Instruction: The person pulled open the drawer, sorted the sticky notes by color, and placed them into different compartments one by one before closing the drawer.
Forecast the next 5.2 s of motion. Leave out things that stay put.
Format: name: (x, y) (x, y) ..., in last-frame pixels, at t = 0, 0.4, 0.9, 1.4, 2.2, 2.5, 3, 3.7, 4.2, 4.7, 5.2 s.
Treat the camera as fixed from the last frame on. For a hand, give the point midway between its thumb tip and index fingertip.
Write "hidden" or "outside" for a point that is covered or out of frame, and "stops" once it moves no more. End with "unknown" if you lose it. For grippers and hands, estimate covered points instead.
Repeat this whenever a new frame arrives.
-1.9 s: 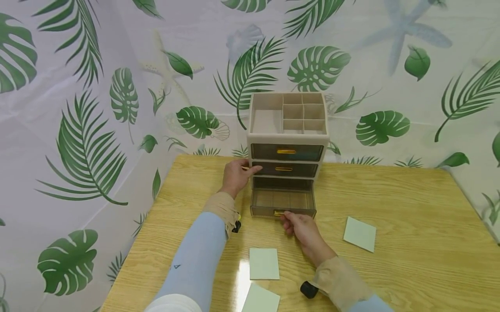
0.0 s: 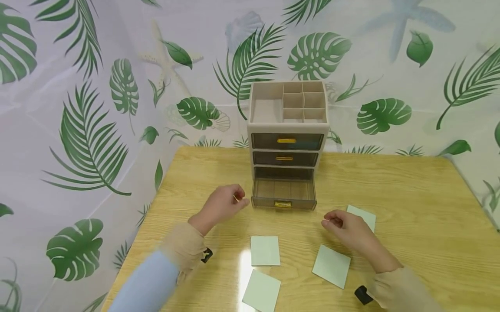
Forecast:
pale green sticky note pad: (331, 266) (331, 266) (332, 268) (332, 268) (330, 268) (331, 268) (329, 264) (329, 234) (310, 199) (292, 185) (277, 185)
left hand: (256, 196) (278, 228) (266, 241) (268, 239) (260, 205) (261, 192) stops
right hand: (324, 215) (336, 234) (334, 249) (332, 252) (333, 247) (333, 246) (334, 241) (334, 213) (318, 183) (299, 172) (285, 172)

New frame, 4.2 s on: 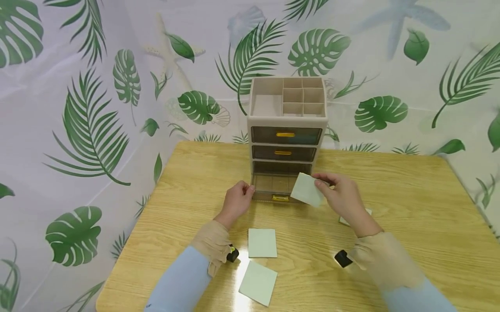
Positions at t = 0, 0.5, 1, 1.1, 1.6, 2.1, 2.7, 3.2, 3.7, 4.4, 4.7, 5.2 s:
pale green sticky note pad: (308, 190) (290, 177) (276, 178) (274, 179) (265, 184) stops
right hand: (315, 177) (297, 166) (284, 167) (282, 168) (273, 174) (274, 175) (274, 175) (275, 176) (275, 178) (288, 176) (311, 176) (354, 190)

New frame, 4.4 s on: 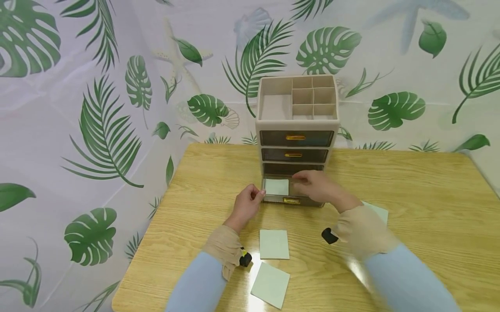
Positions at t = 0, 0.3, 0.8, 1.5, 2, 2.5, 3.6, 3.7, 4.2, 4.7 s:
pale green sticky note pad: (375, 215) (375, 215) (375, 215) (371, 217) (371, 217) (370, 217) (368, 218) (368, 218) (368, 218) (361, 198)
right hand: (298, 178) (322, 178) (368, 192) (371, 202) (369, 203) (369, 205) (370, 207) (369, 206) (370, 200) (367, 182)

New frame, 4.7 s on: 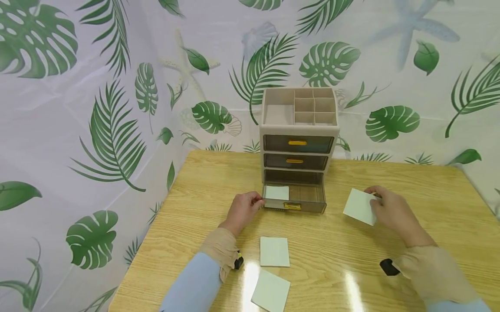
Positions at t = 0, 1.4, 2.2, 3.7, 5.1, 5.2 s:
pale green sticky note pad: (361, 206) (296, 182) (280, 189) (277, 192) stops
right hand: (366, 191) (303, 169) (287, 180) (289, 183) (285, 232) (285, 233)

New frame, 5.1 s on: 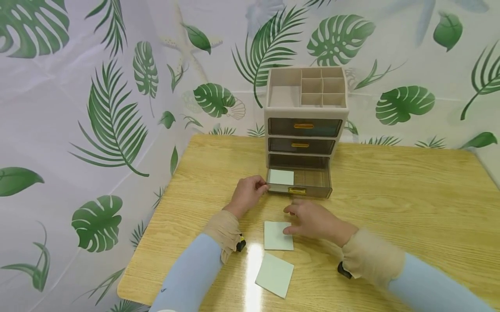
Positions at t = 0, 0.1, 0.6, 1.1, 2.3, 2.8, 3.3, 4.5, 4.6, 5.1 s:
pale green sticky note pad: (278, 236) (278, 236) (279, 235) (279, 235) (277, 230) (284, 197) (292, 167) (282, 174) stops
right hand: (289, 217) (289, 218) (289, 222) (290, 225) (289, 212) (298, 184) (307, 161) (295, 163) stops

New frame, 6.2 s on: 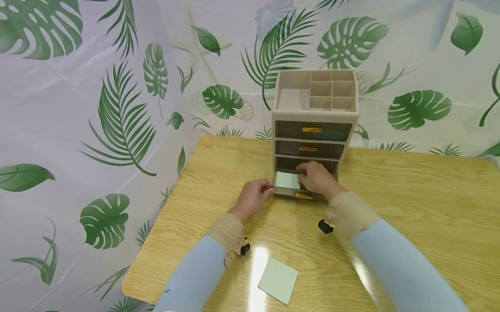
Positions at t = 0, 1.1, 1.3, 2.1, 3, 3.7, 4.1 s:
right hand: (300, 171) (291, 235) (291, 246) (284, 259) (283, 264) (282, 266) (281, 256)

